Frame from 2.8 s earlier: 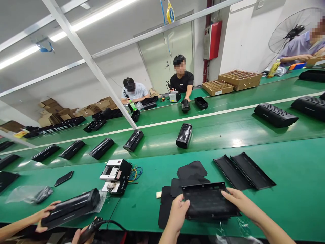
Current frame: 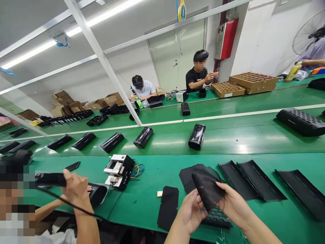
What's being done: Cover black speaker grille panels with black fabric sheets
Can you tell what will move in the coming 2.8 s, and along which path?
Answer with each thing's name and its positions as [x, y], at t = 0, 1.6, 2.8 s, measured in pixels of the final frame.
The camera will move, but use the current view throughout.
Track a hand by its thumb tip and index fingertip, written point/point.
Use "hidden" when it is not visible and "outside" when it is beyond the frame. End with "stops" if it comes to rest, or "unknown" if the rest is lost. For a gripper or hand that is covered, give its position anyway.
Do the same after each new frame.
black speaker grille panel: [217, 217] [207, 208] [203, 186]
black fabric sheet: [207, 188] [206, 207] [201, 186]
left hand: [195, 191]/[200, 189] [192, 203]/[188, 200] [186, 188]/[184, 184]
right hand: [215, 184]/[211, 184] [216, 202]/[216, 200] [220, 187]/[219, 182]

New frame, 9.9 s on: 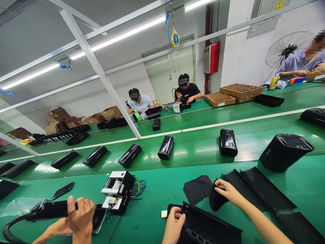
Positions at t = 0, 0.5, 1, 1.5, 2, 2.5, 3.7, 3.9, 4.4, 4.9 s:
black speaker grille panel: [211, 227] [214, 223] [216, 219] stops
black fabric sheet: [217, 197] [223, 196] [214, 204] [229, 221] [246, 235] [205, 208] [235, 190] [238, 197] [216, 199] [214, 211]
black fabric sheet: [217, 197] [223, 196] [210, 203] [225, 220] [240, 233] [199, 202] [194, 186] [190, 192] stops
right hand: [214, 188]/[216, 189] [216, 185]/[214, 184] [209, 192]/[203, 189] [252, 204]/[234, 182] [272, 205]/[249, 182] [208, 233]/[209, 222] [250, 192]/[252, 188] [251, 193]/[253, 190] [229, 191]/[229, 190] [226, 197]/[225, 197]

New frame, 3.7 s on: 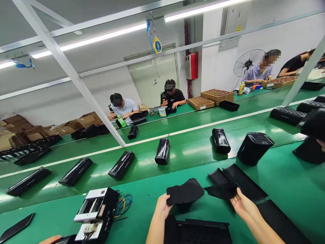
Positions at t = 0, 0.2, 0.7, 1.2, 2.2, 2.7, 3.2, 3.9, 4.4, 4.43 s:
black speaker grille panel: [203, 232] [203, 232] [203, 232] [203, 232] [203, 232] [203, 232] [203, 232] outside outside outside
black fabric sheet: [221, 191] [225, 197] [205, 204] [204, 220] outside outside outside outside outside outside
black fabric sheet: [184, 194] [181, 200] stops
left hand: [171, 196]/[172, 193] [171, 196]/[170, 194] [200, 208]/[199, 206] [184, 208]/[188, 209] [179, 220]/[183, 223] [179, 226]/[184, 232] unknown
right hand: [234, 191]/[236, 187] [235, 192]/[237, 189] [217, 194]/[217, 193] [215, 202]/[214, 202] [230, 217]/[226, 226] [229, 228]/[227, 233] [228, 231]/[236, 243] [226, 241]/outside [231, 222]/[234, 219] [232, 220]/[234, 217]

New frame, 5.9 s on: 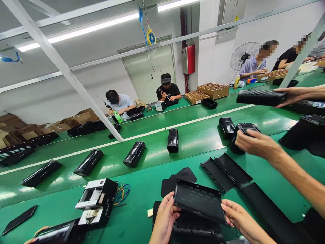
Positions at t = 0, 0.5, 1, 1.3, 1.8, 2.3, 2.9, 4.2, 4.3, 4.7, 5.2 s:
black speaker grille panel: [199, 201] [208, 179] [201, 178] [198, 180] stops
black speaker grille panel: [197, 229] [197, 229] [197, 229] [197, 229] [197, 229] [197, 229] [197, 229] [197, 229] [197, 229] [197, 229] [194, 221]
black fabric sheet: [199, 201] [208, 179] [201, 179] [199, 181] stops
black fabric sheet: [171, 186] [171, 186] [174, 187] [173, 187] [175, 198] [185, 190] [171, 192] [182, 201] [183, 206] [183, 218] [191, 224]
left hand: [173, 198]/[174, 195] [167, 197]/[165, 193] [166, 197]/[166, 193] [174, 189]/[173, 189] [183, 193]/[185, 197] [178, 191]/[178, 194] [164, 193]/[160, 189] [172, 198]/[177, 195] [167, 198]/[172, 192] [167, 201]/[173, 196] [176, 210]/[174, 217]
right hand: [220, 204]/[222, 209] [215, 194]/[220, 198] [215, 192]/[215, 193] [207, 193]/[208, 190] [184, 194]/[185, 197] [199, 178]/[198, 182] [222, 178]/[221, 175] [200, 189]/[203, 186] [203, 189]/[205, 185] [205, 195]/[197, 186] [203, 217]/[210, 222]

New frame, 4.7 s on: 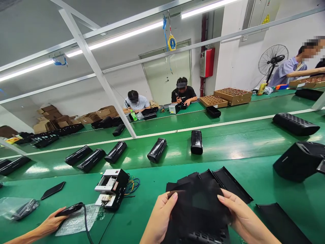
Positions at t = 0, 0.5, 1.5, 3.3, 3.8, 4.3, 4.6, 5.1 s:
black speaker grille panel: [201, 236] [201, 224] [195, 205] [211, 185] [228, 182] [244, 180] [251, 179] [251, 179]
black fabric sheet: [197, 207] [199, 225] [195, 206] [211, 186] [228, 183] [244, 180] [251, 179] [251, 179]
black fabric sheet: hidden [177, 185] [177, 185] [177, 185] [177, 185] [175, 186] [185, 182] [190, 201]
left hand: [178, 196]/[183, 194] [183, 210]/[180, 216] [176, 200]/[173, 200] [174, 192]/[175, 191] [158, 201]/[155, 199] [166, 190]/[167, 188] [184, 189]/[185, 189] [192, 197]/[192, 197]
right hand: [217, 198]/[209, 188] [211, 224]/[217, 231] [215, 208]/[221, 213] [234, 190]/[233, 190] unknown

